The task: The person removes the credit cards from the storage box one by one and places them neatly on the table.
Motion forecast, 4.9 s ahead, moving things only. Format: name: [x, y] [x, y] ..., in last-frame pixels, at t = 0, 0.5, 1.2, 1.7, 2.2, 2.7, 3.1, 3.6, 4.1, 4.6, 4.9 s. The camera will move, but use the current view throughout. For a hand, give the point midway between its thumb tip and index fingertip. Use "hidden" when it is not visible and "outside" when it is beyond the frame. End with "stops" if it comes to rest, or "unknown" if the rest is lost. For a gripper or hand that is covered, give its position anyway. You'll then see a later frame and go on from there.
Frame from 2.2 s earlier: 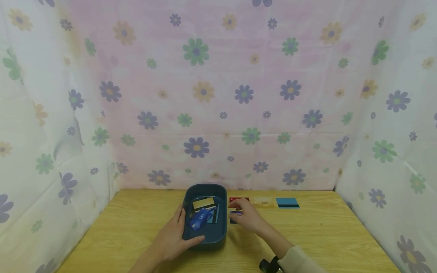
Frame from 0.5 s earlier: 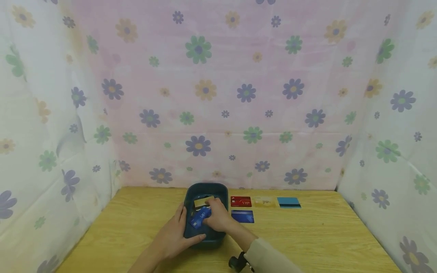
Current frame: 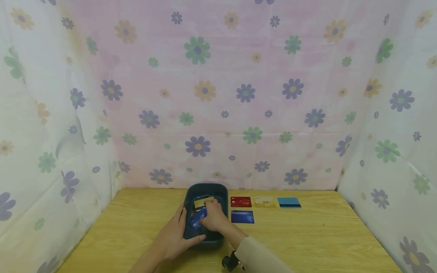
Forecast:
blue VIP card: [200, 218] [200, 218] [200, 218] [199, 217] [199, 217] [199, 218] [197, 219] [199, 216] [204, 213] [212, 213] [217, 210]
right hand: [197, 213] [198, 214] [198, 218] [199, 215] [197, 211] [196, 211] [196, 211] [197, 208] [204, 205] [211, 203] [216, 202]

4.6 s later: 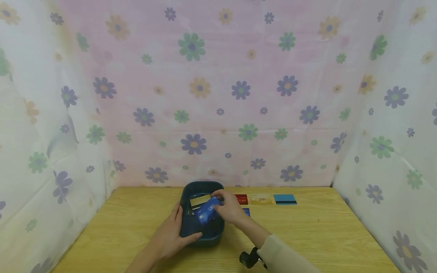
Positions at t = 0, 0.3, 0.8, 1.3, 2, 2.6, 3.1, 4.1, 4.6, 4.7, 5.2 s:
blue VIP card: [208, 211] [213, 209] [222, 207] [225, 208] [227, 209] [238, 206] [251, 205] [265, 212] stops
right hand: [207, 202] [212, 200] [222, 201] [225, 204] [229, 205] [240, 203] [253, 203] [265, 209] stops

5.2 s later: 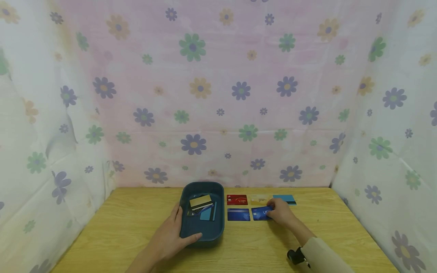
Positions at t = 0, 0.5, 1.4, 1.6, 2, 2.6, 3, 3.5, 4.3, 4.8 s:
right hand: [263, 209] [263, 210] [262, 211] [262, 211] [263, 211] [261, 209] [256, 206] [247, 205] [217, 207] [208, 206]

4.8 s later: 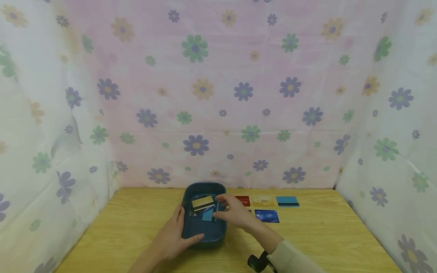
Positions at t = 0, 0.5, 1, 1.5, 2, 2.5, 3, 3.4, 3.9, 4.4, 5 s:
right hand: [210, 207] [200, 203] [200, 202] [200, 202] [200, 203] [203, 201] [201, 203] [200, 204] [201, 201] stops

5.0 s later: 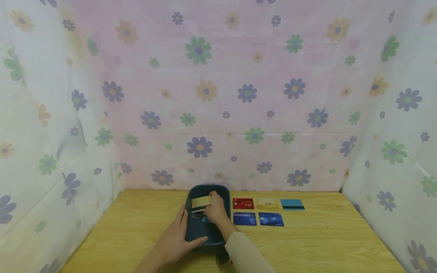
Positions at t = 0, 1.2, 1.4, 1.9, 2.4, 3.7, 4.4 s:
gold card with black stripe: [202, 203] [201, 201] [201, 199] [206, 202] [215, 204] [238, 210] [259, 215]
right hand: [205, 200] [204, 195] [205, 193] [210, 196] [218, 199] [242, 205] [263, 211]

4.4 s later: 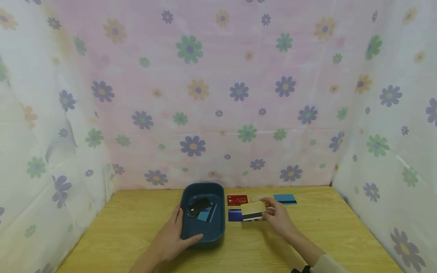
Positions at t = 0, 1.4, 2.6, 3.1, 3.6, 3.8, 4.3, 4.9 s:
gold card with black stripe: [253, 211] [290, 212] stops
right hand: [256, 207] [293, 207] [292, 209] [291, 210] [291, 210] [292, 211] [291, 210] [278, 206]

